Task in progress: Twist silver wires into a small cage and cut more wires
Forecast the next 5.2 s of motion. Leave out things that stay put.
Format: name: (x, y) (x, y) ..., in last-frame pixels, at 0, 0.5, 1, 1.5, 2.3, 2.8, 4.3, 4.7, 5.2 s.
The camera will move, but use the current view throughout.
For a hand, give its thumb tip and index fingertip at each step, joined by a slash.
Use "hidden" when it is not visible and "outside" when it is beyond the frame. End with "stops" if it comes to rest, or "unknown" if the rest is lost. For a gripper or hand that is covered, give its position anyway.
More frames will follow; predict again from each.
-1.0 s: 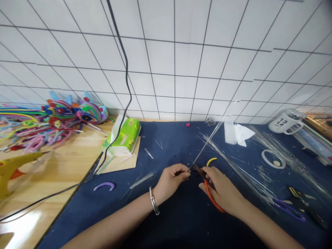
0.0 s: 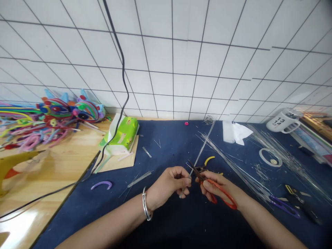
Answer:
red-handled scissors: (210, 184) (212, 187) (213, 190) (212, 189) (205, 182) stops
bundle of long silver wires: (204, 145) (207, 148) (214, 149) (214, 149) (199, 154) (195, 155) stops
right hand: (203, 182)/(197, 181) (204, 191)/(202, 186) (202, 196)/(203, 187) (202, 189)/(201, 187) (203, 193)/(199, 189) (205, 191)/(199, 189) (203, 191)/(199, 192) (199, 187)/(199, 193) (197, 180)/(200, 194)

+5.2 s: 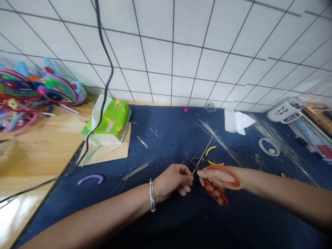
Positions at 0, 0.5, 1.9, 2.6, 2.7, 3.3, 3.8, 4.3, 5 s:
red-handled scissors: (213, 179) (211, 181) (214, 185) (209, 188) (211, 188) (231, 211) (230, 208) stops
bundle of long silver wires: (205, 149) (202, 152) (202, 156) (202, 149) (202, 149) (202, 149) (202, 149) (202, 149) (196, 152)
small bunch of short wire ends: hidden hidden hidden (189, 183) (191, 182) (183, 172) (184, 173) (183, 171) (178, 171)
left hand: (197, 178)/(193, 178) (195, 179)/(192, 179) (195, 185)/(192, 183) (194, 184)/(191, 185) (195, 185)/(191, 185) (186, 169)/(186, 169) (188, 170)/(186, 170) (186, 167)/(186, 169) (180, 168)/(180, 168)
right hand: (201, 172)/(204, 187) (212, 190)/(201, 188) (207, 192)/(206, 192) (208, 191)/(201, 191) (209, 193)/(203, 193) (228, 210)/(219, 188) (235, 161)/(224, 154) (227, 152)/(223, 153) (202, 148)/(199, 146)

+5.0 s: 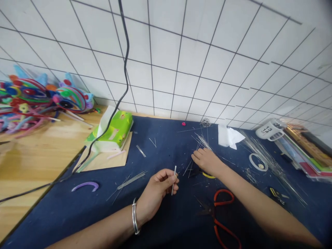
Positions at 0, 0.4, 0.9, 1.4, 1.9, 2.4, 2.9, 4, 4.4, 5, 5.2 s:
bundle of long silver wires: (191, 162) (188, 164) (188, 154) (196, 154) (217, 141) (207, 139) (214, 144) (204, 134) (195, 130) (189, 134) (191, 132)
small bunch of short wire ends: (174, 180) (173, 179) (176, 189) (184, 190) (179, 179) stops
left hand: (176, 176)/(176, 177) (175, 175)/(176, 176) (182, 188)/(181, 188) (185, 194)/(183, 196) (181, 184)/(182, 185) (181, 183)/(183, 183) (181, 183)/(182, 185) stops
right hand: (197, 159)/(194, 158) (193, 158)/(192, 159) (189, 172)/(183, 170) (186, 174)/(184, 179) (212, 143)/(208, 146) (206, 146)/(210, 148) (212, 149)/(214, 153) (200, 140)/(199, 141) (196, 134)/(196, 134) (191, 133)/(191, 135) (194, 130)/(195, 131)

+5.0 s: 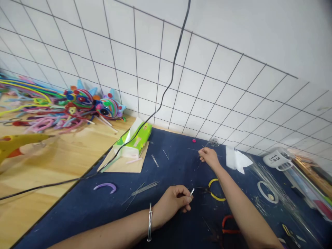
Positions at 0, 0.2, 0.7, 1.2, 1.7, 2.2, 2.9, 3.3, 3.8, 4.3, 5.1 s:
bundle of long silver wires: (203, 151) (205, 150) (190, 145) (197, 163) (201, 162) (196, 161) (207, 156) (208, 155) (205, 155) (205, 151) (204, 154)
small bunch of short wire ends: (191, 194) (192, 193) (191, 193) (194, 200) (188, 178) (195, 187) (194, 187) (187, 206) (183, 205) (152, 182) (149, 184)
left hand: (193, 199)/(192, 199) (193, 199)/(192, 199) (193, 198)/(192, 199) (194, 205)/(194, 206) (192, 183)/(190, 184) (198, 191)/(194, 193) (196, 191)/(195, 192) (189, 211)/(188, 214) (181, 203)/(183, 209) (149, 183)/(149, 185) (150, 181)/(148, 185)
right hand: (202, 151)/(201, 153) (205, 148)/(205, 150) (202, 150)/(201, 151) (199, 162)/(198, 164) (195, 171)/(196, 174) (190, 171)/(194, 173) (201, 161)/(202, 161) (203, 163)/(201, 163) (199, 167)/(199, 168) (198, 166)/(197, 166) (197, 167)/(197, 166)

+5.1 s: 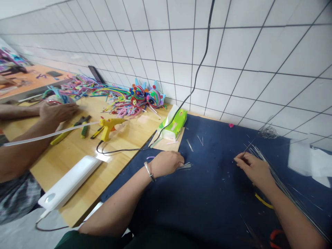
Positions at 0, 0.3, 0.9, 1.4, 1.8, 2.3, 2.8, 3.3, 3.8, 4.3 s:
bundle of long silver wires: (249, 147) (248, 148) (249, 148) (250, 150) (249, 151) (249, 151) (249, 150) (248, 150) (250, 149) (243, 153)
pile of short silver wires: (183, 167) (183, 167) (180, 167) (185, 166) (184, 167) (184, 167) (185, 167) (187, 168) stops
left hand: (184, 164)/(183, 166) (168, 176)/(169, 167) (173, 170)/(173, 170) (187, 161)/(197, 165) (187, 158)/(196, 163) (187, 160)/(195, 166) (186, 161)/(195, 168) (188, 164)/(197, 171) (191, 163)/(197, 167) (240, 175)/(242, 172)
right hand: (237, 161)/(237, 160) (237, 161)/(236, 160) (238, 161)/(237, 160) (238, 161)/(237, 161) (238, 160)/(237, 160) (238, 161)/(237, 161) (238, 161)/(237, 160) (238, 160)/(237, 160) (239, 160)/(238, 160) (229, 179)/(228, 182)

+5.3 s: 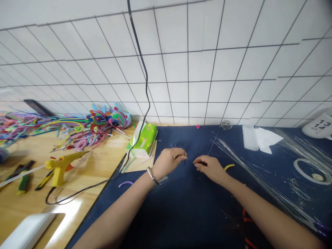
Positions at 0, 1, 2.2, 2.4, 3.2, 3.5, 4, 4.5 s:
bundle of long silver wires: (186, 151) (174, 141) (198, 172) (199, 167) (235, 144) (239, 141) (229, 138) (222, 142)
left hand: (186, 157)/(187, 160) (183, 149)/(182, 150) (200, 181)/(198, 184) (199, 177)/(199, 179) (214, 184)/(215, 186) (217, 223)/(220, 226) (156, 187)/(159, 187) (159, 183)/(158, 186)
right hand: (198, 164)/(194, 164) (193, 174)/(193, 168) (199, 166)/(197, 167) (200, 162)/(199, 165) (234, 143)/(231, 144) (232, 143)/(230, 146) (221, 147)/(220, 146) (214, 151)/(213, 150)

